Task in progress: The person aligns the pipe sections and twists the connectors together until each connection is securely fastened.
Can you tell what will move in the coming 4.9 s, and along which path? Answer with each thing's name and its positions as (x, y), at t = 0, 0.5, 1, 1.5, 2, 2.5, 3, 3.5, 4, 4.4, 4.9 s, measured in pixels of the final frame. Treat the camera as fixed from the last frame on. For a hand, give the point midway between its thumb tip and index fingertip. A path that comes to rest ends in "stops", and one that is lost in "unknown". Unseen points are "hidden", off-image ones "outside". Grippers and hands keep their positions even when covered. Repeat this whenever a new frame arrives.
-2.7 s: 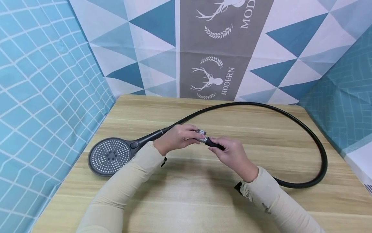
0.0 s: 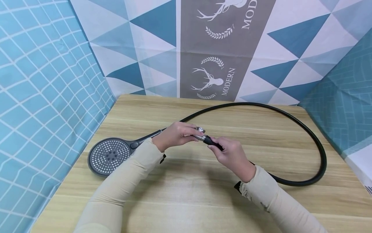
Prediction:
right hand: (206, 144) (207, 146) (208, 145) (206, 145) (207, 143) (206, 142) (206, 142) (203, 144) (204, 148) (204, 149) (206, 153)

